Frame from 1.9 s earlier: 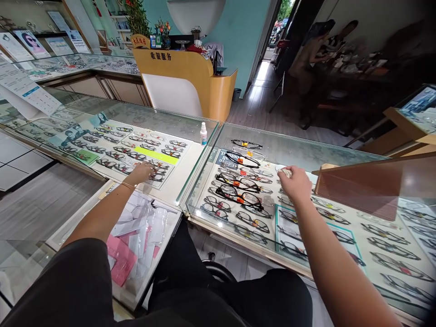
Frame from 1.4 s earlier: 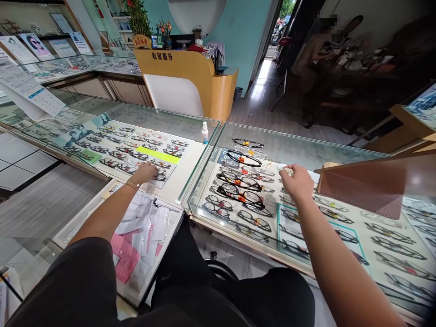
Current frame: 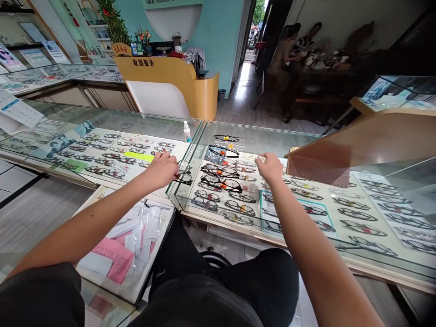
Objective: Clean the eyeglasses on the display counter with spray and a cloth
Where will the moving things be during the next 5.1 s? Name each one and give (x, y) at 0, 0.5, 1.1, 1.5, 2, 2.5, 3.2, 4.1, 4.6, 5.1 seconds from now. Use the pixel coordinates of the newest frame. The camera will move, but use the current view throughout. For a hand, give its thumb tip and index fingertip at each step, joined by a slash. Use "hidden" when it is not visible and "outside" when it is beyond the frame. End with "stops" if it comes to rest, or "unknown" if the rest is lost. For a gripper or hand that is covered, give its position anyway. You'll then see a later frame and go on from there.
thin brown eyeglasses: (149, 165) (149, 165) (149, 165) (149, 165) (151, 166) (157, 160) (161, 161) (148, 181) (157, 171) (168, 159)
black eyeglasses with red tag: (161, 154) (161, 154) (161, 154) (161, 154) (161, 154) (161, 154) (163, 154) (150, 175) (158, 164) (167, 152)
left hand: (174, 175)/(175, 178) (176, 176)/(176, 174) (160, 225)/(159, 224) (150, 181)/(145, 185) (148, 167)/(151, 167) (153, 159)/(155, 161) (159, 160)/(160, 161) (148, 183)/(146, 184) unknown

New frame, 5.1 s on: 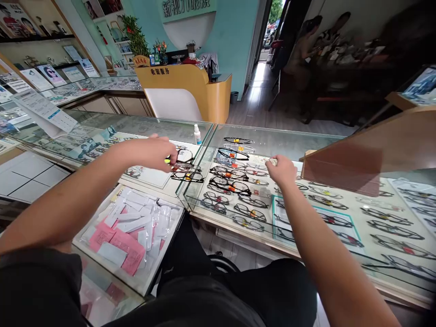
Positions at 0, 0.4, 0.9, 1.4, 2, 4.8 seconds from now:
thin brown eyeglasses: (178, 161) (193, 158) stops
black eyeglasses with red tag: (178, 153) (194, 152) stops
left hand: (170, 165)/(169, 157) (191, 163)/(190, 159) (198, 150)/(194, 153) (196, 151)/(193, 154) (171, 249)/(167, 247) (177, 136)/(181, 142)

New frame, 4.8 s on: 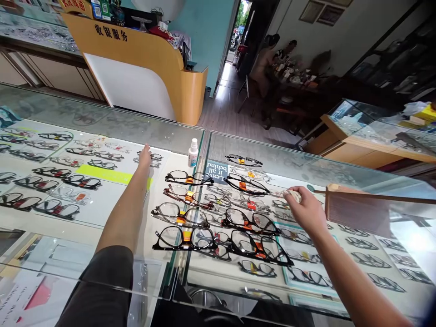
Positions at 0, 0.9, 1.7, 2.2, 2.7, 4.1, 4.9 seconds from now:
small white spray bottle: (193, 153) (193, 153) (265, 154) (316, 188) (309, 188) (249, 216) (48, 174)
dark eyeglasses with yellow tag: (151, 158) (121, 210) (145, 187) (178, 158) (205, 157) (195, 158) (195, 158)
left hand: (145, 141)/(152, 148) (118, 205)/(122, 198) unknown
right hand: (284, 192)/(287, 193) (268, 185)/(266, 177) (250, 169)/(245, 144) (308, 198)/(299, 180) (303, 198)/(293, 179) (353, 274)/(329, 258) (300, 200)/(301, 209)

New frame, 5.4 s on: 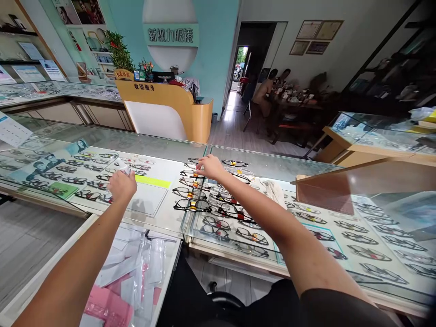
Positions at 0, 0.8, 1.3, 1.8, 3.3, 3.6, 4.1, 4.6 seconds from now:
thin dark eyeglasses with orange tag: (190, 193) (190, 193) (188, 193) (194, 183) (196, 180) stops
right hand: (195, 173)/(197, 172) (196, 165)/(199, 165) (188, 193)/(192, 191) (196, 180)/(198, 181) (209, 180)/(211, 181) (232, 186)/(234, 186) (236, 182)/(235, 185) (236, 176)/(235, 178)

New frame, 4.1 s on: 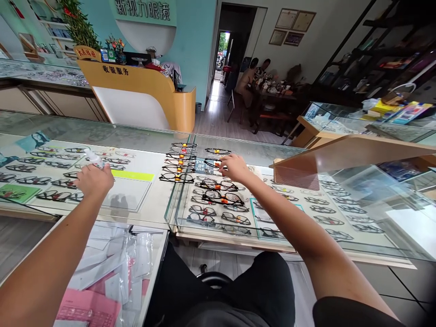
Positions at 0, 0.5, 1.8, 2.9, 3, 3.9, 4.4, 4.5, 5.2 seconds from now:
black eyeglasses with orange tag: (217, 163) (217, 158) (220, 154) stops
black round eyeglasses with red-orange tag: (219, 184) (219, 184) (217, 170) (251, 147) (254, 145) (236, 159) (237, 160) (237, 160) (244, 165)
left hand: (108, 166)/(93, 168) (108, 166)/(92, 168) (109, 165)/(92, 168) (230, 154)/(225, 164) (236, 159)/(226, 168) (242, 160)/(231, 164) (239, 158)/(231, 163) (238, 158)/(231, 163) (216, 148)/(216, 151)
right hand: (219, 169)/(219, 172) (220, 163)/(219, 165) (221, 179)/(220, 180) (256, 150)/(251, 151) (258, 149)/(250, 150) (238, 160)/(237, 162) (240, 160)/(239, 164) (240, 160)/(240, 164) (247, 165)/(249, 170)

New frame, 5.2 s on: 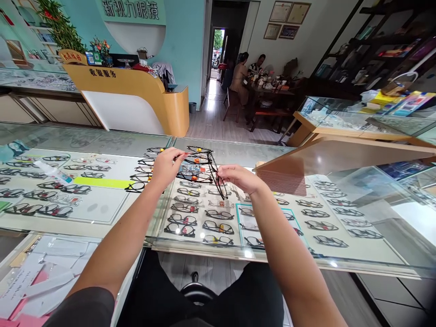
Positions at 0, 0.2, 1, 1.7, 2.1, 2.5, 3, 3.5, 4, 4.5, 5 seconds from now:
small white spray bottle: (54, 173) (54, 173) (54, 173) (54, 173) (54, 173) (54, 173) (9, 113) (171, 153) (177, 159) (189, 168) (190, 167)
black round eyeglasses with red-orange tag: (216, 173) (217, 168) (222, 155) (233, 151) (229, 154) (229, 154) (229, 155) (228, 157) (222, 160) (218, 162) (212, 167)
left hand: (186, 154)/(188, 157) (187, 155)/(186, 157) (210, 175)/(209, 174) (191, 160)/(189, 164) (145, 147)/(143, 150) (59, 166)/(22, 165) (28, 98)/(31, 111) (155, 127)/(171, 163) (172, 139)/(186, 166) (185, 146)/(191, 177) (190, 151)/(190, 174)
right hand: (215, 174)/(220, 178) (220, 165)/(223, 171) (226, 155)/(228, 162) (239, 150)/(236, 154) (234, 152)/(232, 156) (233, 152)/(231, 153) (234, 151)/(231, 151) (230, 154)/(232, 159) (221, 158)/(226, 164) (218, 160)/(223, 165) (209, 165)/(216, 170)

